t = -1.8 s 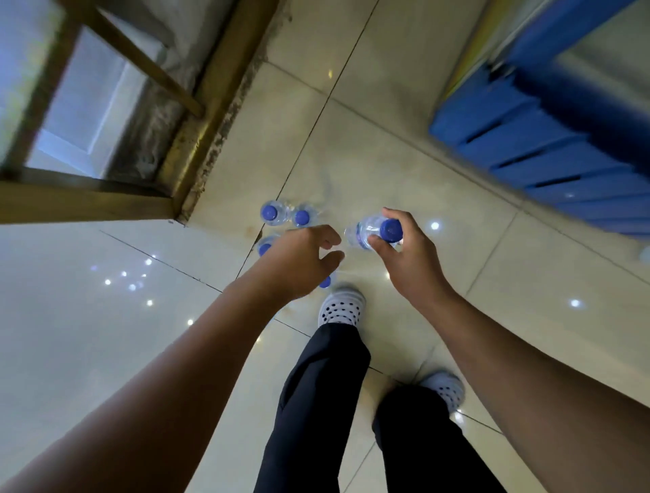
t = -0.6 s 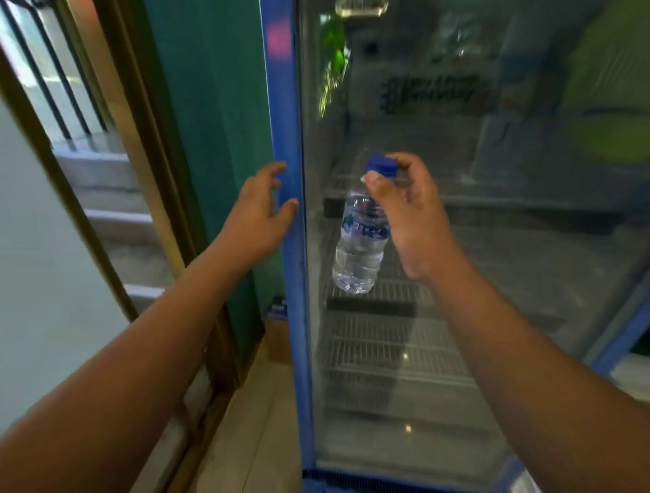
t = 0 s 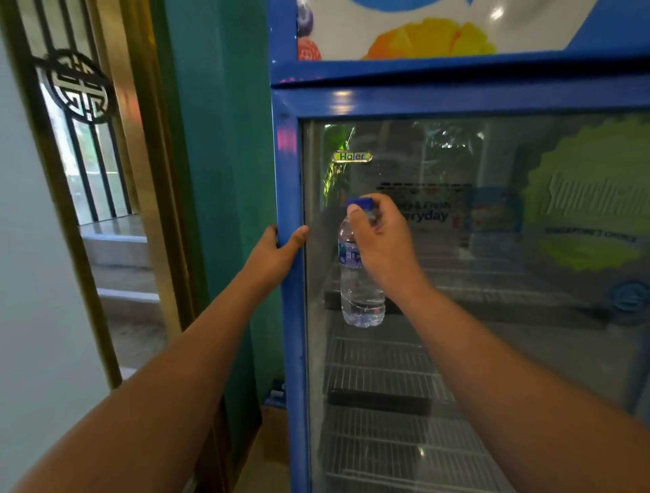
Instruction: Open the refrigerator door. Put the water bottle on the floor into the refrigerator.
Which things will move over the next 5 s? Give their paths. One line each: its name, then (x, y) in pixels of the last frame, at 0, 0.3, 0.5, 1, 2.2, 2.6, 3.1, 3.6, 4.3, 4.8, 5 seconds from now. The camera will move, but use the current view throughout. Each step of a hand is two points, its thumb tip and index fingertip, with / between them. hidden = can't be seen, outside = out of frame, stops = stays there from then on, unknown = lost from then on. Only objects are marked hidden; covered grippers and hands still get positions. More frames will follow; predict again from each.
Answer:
blue-framed glass refrigerator door: (467, 315) (471, 330) (481, 364) outside hidden outside stops
clear water bottle with blue cap: (361, 266) (356, 269) (358, 291) hidden hidden hidden (440, 311) (370, 240) (343, 242) stops
left hand: (306, 225)/(291, 226) (308, 226)/(292, 226) (298, 244)/(290, 244) (353, 445)/(319, 421) unknown
right hand: (350, 203)/(351, 205) (339, 201)/(348, 206) (337, 210)/(346, 221) (592, 340)/(571, 367) unknown

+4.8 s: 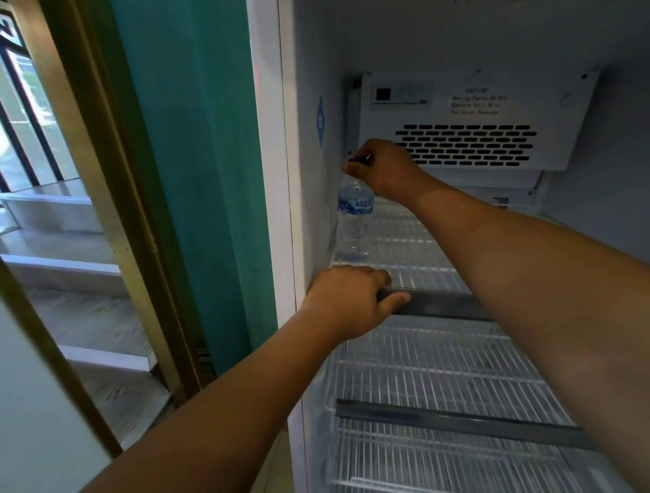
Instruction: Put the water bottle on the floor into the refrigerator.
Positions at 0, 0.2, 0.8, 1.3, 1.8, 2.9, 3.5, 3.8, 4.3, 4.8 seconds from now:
clear water bottle with blue cap: (354, 213) (356, 213) (357, 211) (390, 209) stops
left hand: (407, 290)/(385, 284) (406, 290)/(385, 284) (407, 292)/(383, 289) (404, 310)/(404, 280) outside outside outside outside outside outside
right hand: (341, 164)/(356, 161) (339, 165)/(358, 162) (347, 164)/(363, 153) (416, 278)/(411, 261) outside outside outside outside outside outside

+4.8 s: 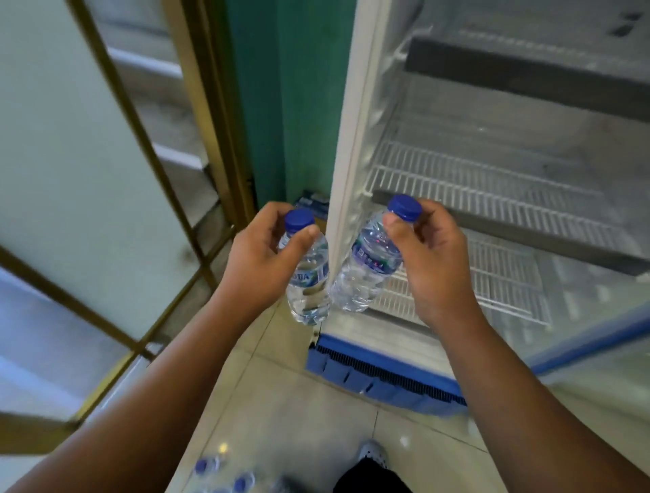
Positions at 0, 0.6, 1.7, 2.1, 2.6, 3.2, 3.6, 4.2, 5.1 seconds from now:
clear water bottle with blue cap: (306, 269) (526, 1) outside outside outside outside outside outside outside
clear water bottle with blue cap: (374, 256) outside outside outside outside outside outside outside outside
left hand: (316, 229)/(307, 221) outside outside outside outside outside outside outside outside
right hand: (384, 217)/(391, 203) outside outside outside outside outside outside outside outside

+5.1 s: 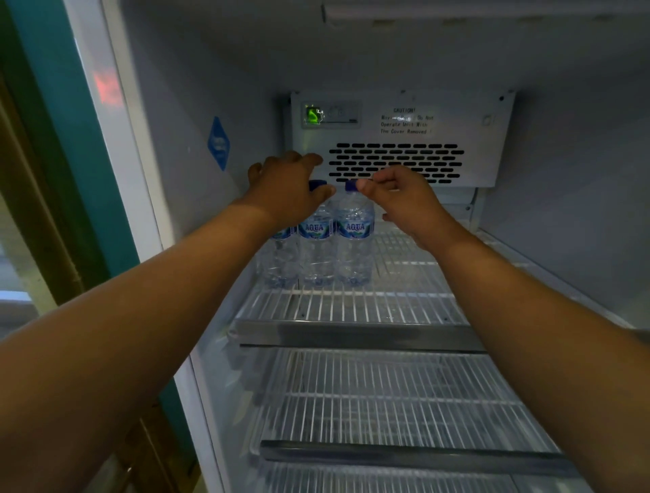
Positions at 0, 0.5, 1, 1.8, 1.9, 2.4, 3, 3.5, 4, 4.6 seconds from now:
clear water bottle with blue cap: hidden hidden outside outside outside outside outside hidden outside (434, 227)
clear water bottle with blue cap: hidden hidden outside outside outside outside outside hidden outside (500, 231)
left hand: (332, 187)/(318, 158) (306, 412)/(302, 368) outside outside outside outside outside outside (528, 478)/outside (470, 133)/(447, 157)
right hand: (358, 181)/(370, 180) (322, 390)/(316, 358) outside outside outside outside outside outside outside (516, 142)/(497, 155)

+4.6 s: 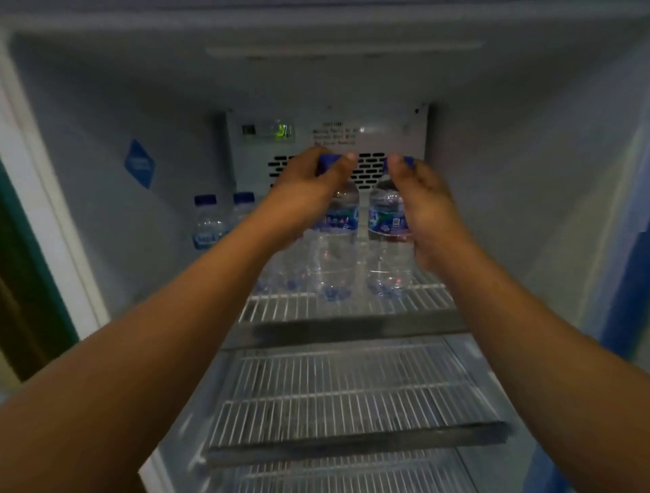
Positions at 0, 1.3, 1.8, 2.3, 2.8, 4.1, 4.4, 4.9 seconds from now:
clear water bottle with blue cap: (334, 229) (321, 235) (320, 235) (320, 235) (320, 235) stops
clear water bottle with blue cap: (391, 228) (357, 235) stops
left hand: (351, 147)/(343, 168) (338, 193)/(323, 189) (326, 198)/(332, 190) (330, 199)/(335, 190) (329, 197)/(334, 183) (326, 230)/(326, 205) (335, 375)/(328, 336) outside
right hand: (389, 153)/(379, 164) (353, 186)/(347, 194) (353, 186)/(348, 194) (353, 193)/(346, 196) (357, 186)/(350, 191) (367, 224)/(373, 205) (374, 363)/(372, 335) outside

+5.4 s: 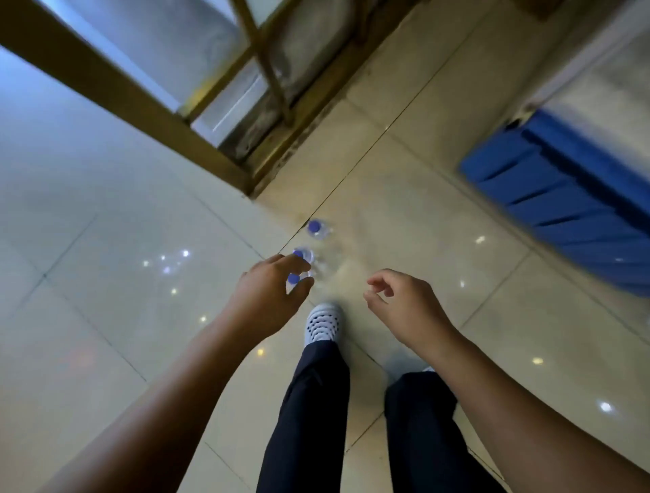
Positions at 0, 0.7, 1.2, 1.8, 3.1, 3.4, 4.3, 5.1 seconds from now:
clear water bottle with blue cap: (298, 278) (297, 277) (299, 296) (565, 389) hidden hidden hidden hidden
clear water bottle with blue cap: (303, 256) (299, 259) (344, 279) outside hidden hidden hidden hidden
left hand: (310, 279)/(310, 267) (300, 284)/(297, 271) (300, 301)/(290, 290) (556, 395)/(533, 344) unknown
right hand: (366, 294)/(365, 284) (300, 263)/(293, 253) (346, 283)/(353, 273) outside unknown

